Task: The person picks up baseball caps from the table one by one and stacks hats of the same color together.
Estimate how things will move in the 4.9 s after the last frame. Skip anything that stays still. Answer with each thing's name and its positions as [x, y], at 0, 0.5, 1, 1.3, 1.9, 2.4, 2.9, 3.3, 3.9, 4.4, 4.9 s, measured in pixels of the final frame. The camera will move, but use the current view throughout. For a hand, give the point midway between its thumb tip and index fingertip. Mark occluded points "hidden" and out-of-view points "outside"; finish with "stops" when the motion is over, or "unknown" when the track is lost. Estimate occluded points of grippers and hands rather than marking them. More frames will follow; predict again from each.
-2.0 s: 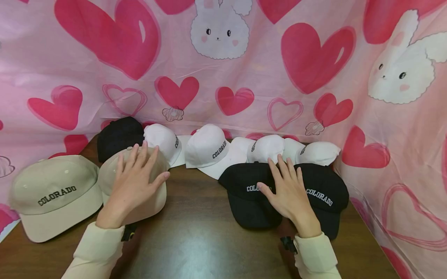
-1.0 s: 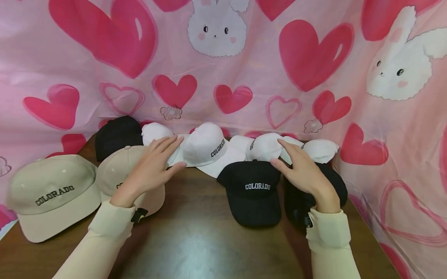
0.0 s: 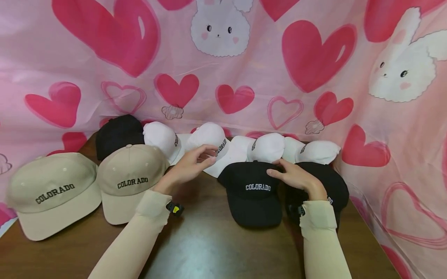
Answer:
black COLORADO baseball cap: [252, 193] [246, 199] [227, 202] [220, 202] [216, 203] [214, 196] stops
left hand: [216, 155] [219, 160] [220, 164] [217, 168] [210, 169] [206, 165] [207, 165] [206, 166] [208, 165] [207, 163] [191, 151]
right hand: [270, 170] [265, 178] [246, 182] [237, 181] [237, 184] [232, 174] [231, 173] [230, 173] [233, 171] [234, 170] [239, 164]

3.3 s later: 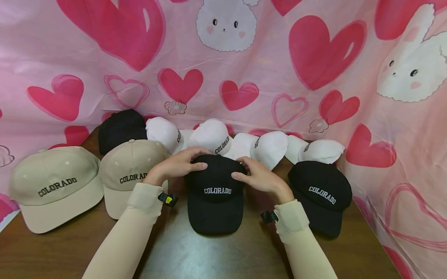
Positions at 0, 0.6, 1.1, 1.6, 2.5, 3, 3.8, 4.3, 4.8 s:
black COLORADO baseball cap: [122, 129] [122, 129] [122, 129] [122, 129] [122, 129] [128, 130] [128, 131] [126, 129] [118, 112]
left hand: [209, 163] [211, 161] [210, 160] [194, 147] [120, 122] [115, 131] [116, 125] [117, 107] [100, 80]
right hand: [233, 170] [236, 169] [237, 168] [242, 161] [244, 158] [236, 162] stops

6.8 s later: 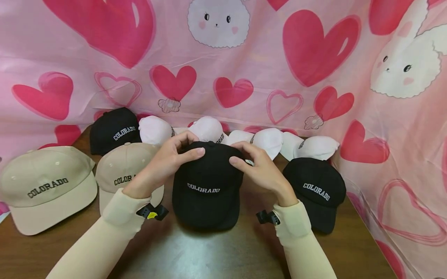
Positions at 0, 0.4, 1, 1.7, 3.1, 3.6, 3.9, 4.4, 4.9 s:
black COLORADO baseball cap: [207, 184] [207, 193] [214, 198] [213, 192] stops
left hand: [200, 150] [203, 156] [202, 161] [203, 157] [201, 163] [199, 159] [187, 145] [131, 98] [107, 101]
right hand: [228, 156] [229, 164] [236, 159] [232, 159] [232, 161] [234, 158] [238, 153] [239, 149] [239, 146]

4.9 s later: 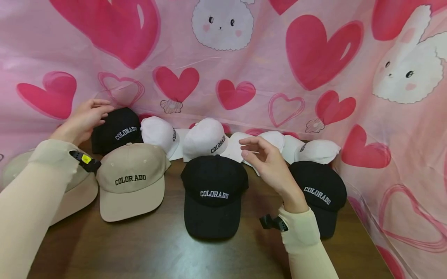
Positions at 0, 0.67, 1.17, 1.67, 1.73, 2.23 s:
black COLORADO baseball cap: [117, 130] [117, 130] [118, 127] [120, 124] [119, 121] [111, 103]
left hand: [110, 101] [86, 119] unknown

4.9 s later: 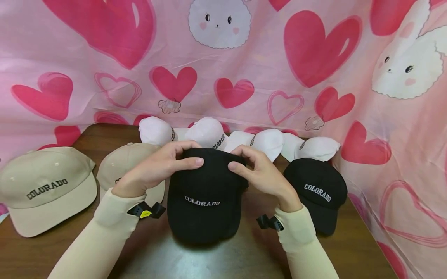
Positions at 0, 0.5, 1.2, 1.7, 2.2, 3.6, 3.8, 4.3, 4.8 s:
right hand: [228, 165] [237, 162] [235, 165] [234, 165] [234, 165] [280, 150] [306, 150] [333, 165] [330, 168]

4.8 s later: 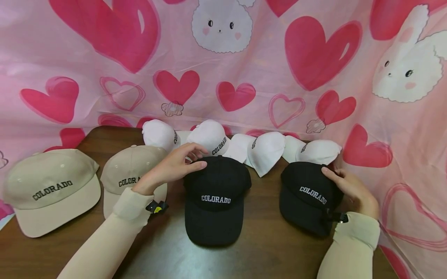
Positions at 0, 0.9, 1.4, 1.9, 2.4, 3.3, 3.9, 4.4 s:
black COLORADO baseball cap: [310, 197] [305, 187] [284, 172] [249, 179] [229, 192] [218, 195] stops
left hand: [205, 160] [203, 154] [201, 148] [204, 146] [213, 158] [206, 160] [204, 158] [206, 162]
right hand: [331, 170] [326, 156] [319, 141] [275, 145] [246, 156] [240, 163] [240, 162] [238, 166]

